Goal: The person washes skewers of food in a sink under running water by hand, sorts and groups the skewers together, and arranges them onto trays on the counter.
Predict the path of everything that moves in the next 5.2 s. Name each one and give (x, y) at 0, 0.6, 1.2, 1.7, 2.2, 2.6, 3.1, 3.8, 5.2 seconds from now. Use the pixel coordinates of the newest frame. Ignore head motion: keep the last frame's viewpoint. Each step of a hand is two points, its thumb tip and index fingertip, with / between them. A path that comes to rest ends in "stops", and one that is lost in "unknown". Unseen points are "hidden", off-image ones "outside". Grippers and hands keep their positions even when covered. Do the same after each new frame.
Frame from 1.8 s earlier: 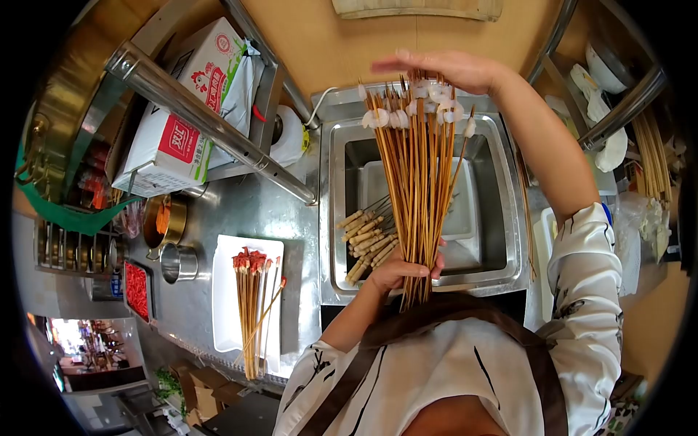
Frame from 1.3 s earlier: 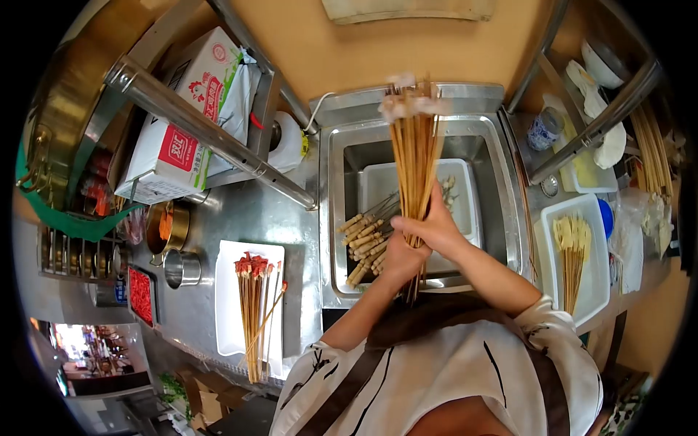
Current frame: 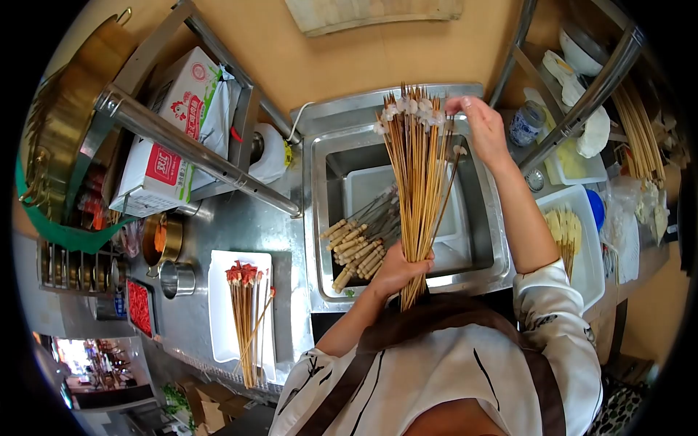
bunch of bamboo skewers with pale meat: (418, 191) (421, 173) (434, 189) (431, 194) (398, 207) (401, 214) (412, 213) (404, 229) (410, 218)
left hand: (430, 263)/(429, 252) (422, 243)/(405, 224) (441, 258)/(440, 252) (438, 261)/(442, 249) (383, 254)/(370, 246) (388, 257)/(375, 250) (401, 261)/(390, 249) (402, 273)/(390, 265) (420, 244)/(418, 236)
right hand: (461, 104)/(449, 103) (407, 195)/(414, 173) (423, 215)/(419, 200) (441, 224)/(415, 196) (489, 175)/(490, 168) (466, 141)/(454, 134) (443, 133)/(428, 138) (395, 138)/(400, 125) (414, 203)/(401, 203)

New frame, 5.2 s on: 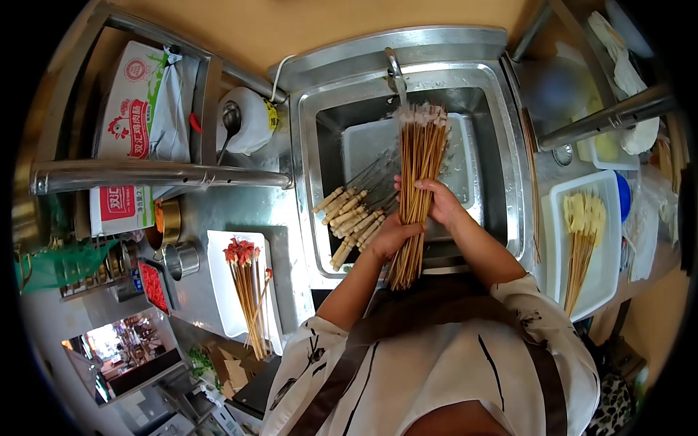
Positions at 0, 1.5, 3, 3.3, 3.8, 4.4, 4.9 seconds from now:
left hand: (425, 227)/(423, 214) (438, 219)/(416, 190) (427, 235)/(436, 210) (432, 242)/(433, 223) (419, 239)/(410, 209) (411, 234)/(393, 204) (416, 234)/(401, 203)
right hand: (418, 178)/(404, 174) (412, 179)/(422, 167) (439, 170)/(424, 174) (435, 167)/(416, 168) (447, 121)/(450, 104) (438, 129)/(442, 119) (414, 182)/(408, 173)

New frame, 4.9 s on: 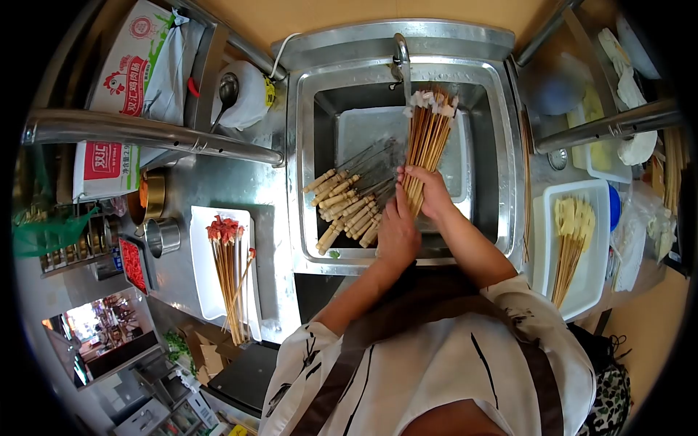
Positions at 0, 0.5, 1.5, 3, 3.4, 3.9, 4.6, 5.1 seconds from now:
bunch of bamboo skewers with pale meat: (418, 174) (420, 177) (414, 176) (399, 182) (396, 188) (402, 192) (410, 189) (411, 184)
left hand: (408, 221)/(396, 188) (424, 236)/(424, 227) (425, 229)/(418, 225) (413, 232)/(408, 228) (411, 234)/(399, 220) (395, 223)/(410, 222) (405, 218)/(409, 214) (395, 212)/(404, 210)
right hand: (411, 169)/(405, 159) (430, 170)/(400, 152) (415, 169)/(396, 160) (436, 133)/(434, 132) (402, 170)/(401, 163) (416, 173)/(408, 163) (418, 171)/(423, 159) (426, 170)/(423, 156)

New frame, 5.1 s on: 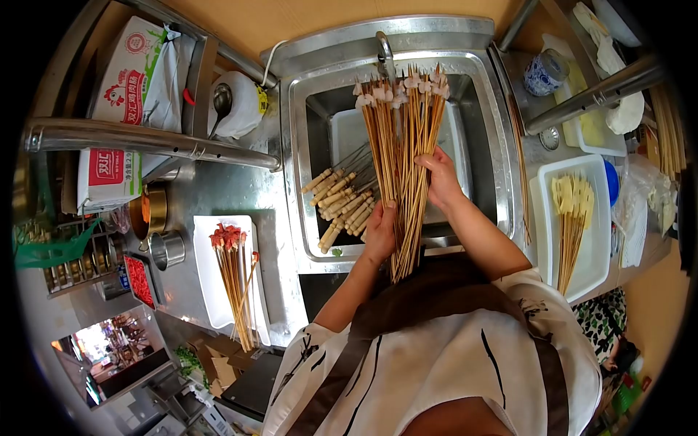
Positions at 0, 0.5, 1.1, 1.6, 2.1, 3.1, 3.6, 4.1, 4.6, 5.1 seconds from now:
bunch of bamboo skewers with pale meat: (405, 174) (401, 179) (390, 175) (356, 203) (330, 240) (337, 242) (301, 260) (286, 297) (218, 366) (185, 332)
left hand: (392, 202)/(400, 201) (417, 210)/(409, 192) (391, 196)/(401, 179) (365, 255)/(356, 224) (342, 296)/(332, 269) (333, 300)/(320, 270) (315, 309)/(299, 283) (311, 338)/(293, 317) (254, 380)/(238, 372) (196, 330)/(192, 331)
right hand: (418, 159)/(414, 145) (390, 156)/(404, 139) (432, 144)/(439, 134) (431, 150)/(436, 135) (396, 91)/(403, 66) (417, 174)/(429, 156) (398, 185)/(403, 161) (378, 230)/(373, 207) (331, 305)/(323, 293) (233, 318)/(257, 294)

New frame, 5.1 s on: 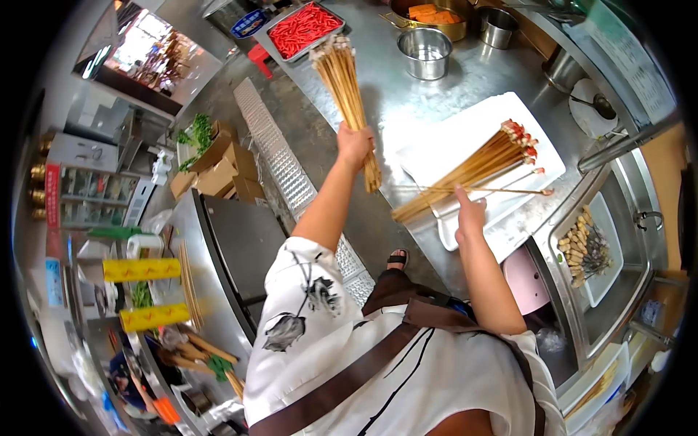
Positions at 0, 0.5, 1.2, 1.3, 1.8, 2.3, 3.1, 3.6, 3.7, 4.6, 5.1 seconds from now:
bunch of bamboo skewers with pale meat: (352, 112) (366, 101) (360, 102) (359, 100) (358, 99) (325, 105) (326, 105) (355, 98) (354, 97) (358, 93) (358, 93)
bunch of bamboo skewers with red meat: (471, 172) (474, 172) (454, 145) (423, 129) (404, 123) (402, 114) (400, 107) (397, 103) stops
left hand: (372, 131)/(362, 124) (380, 122)/(351, 108) (372, 122)/(342, 111) (374, 121)/(341, 108) (364, 122)/(343, 106) (329, 123)/(339, 111) (324, 129)/(341, 112) (365, 123)/(344, 109) (367, 122)/(339, 104) (380, 85)/(355, 66) (594, 251)/(606, 234)
right hand: (456, 186)/(481, 200) (454, 169)/(498, 180) (431, 162)/(463, 136) (406, 148)/(431, 115) (388, 127)/(410, 98) (386, 113)/(411, 89) (380, 114)/(410, 89) (381, 115)/(405, 92) (386, 122)/(408, 96) (547, 311)/(562, 312) (596, 298)/(593, 298)

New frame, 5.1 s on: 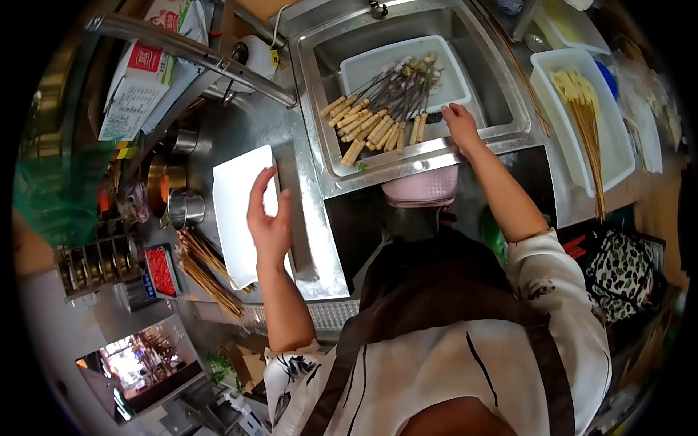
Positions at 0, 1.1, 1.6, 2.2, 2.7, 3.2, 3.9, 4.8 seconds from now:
bunch of wooden-handled metal seafood skewers: (390, 104) (399, 107) (395, 93) (400, 113) (396, 98) (394, 91) (397, 117) (398, 54)
left hand: (286, 192)/(272, 171) (392, 83)/(391, 101) (393, 79)/(389, 77) (399, 94)/(389, 92) (386, 75)/(390, 75) (377, 73)/(388, 74) (399, 94)/(398, 101) (394, 44)/(374, 41)
right hand: (441, 107)/(448, 104) (406, 79)/(399, 89) (402, 73)/(402, 75) (401, 95)/(402, 99) (411, 78)/(407, 76) (413, 72)/(405, 68) (403, 99)/(401, 103) (400, 46)/(404, 41)

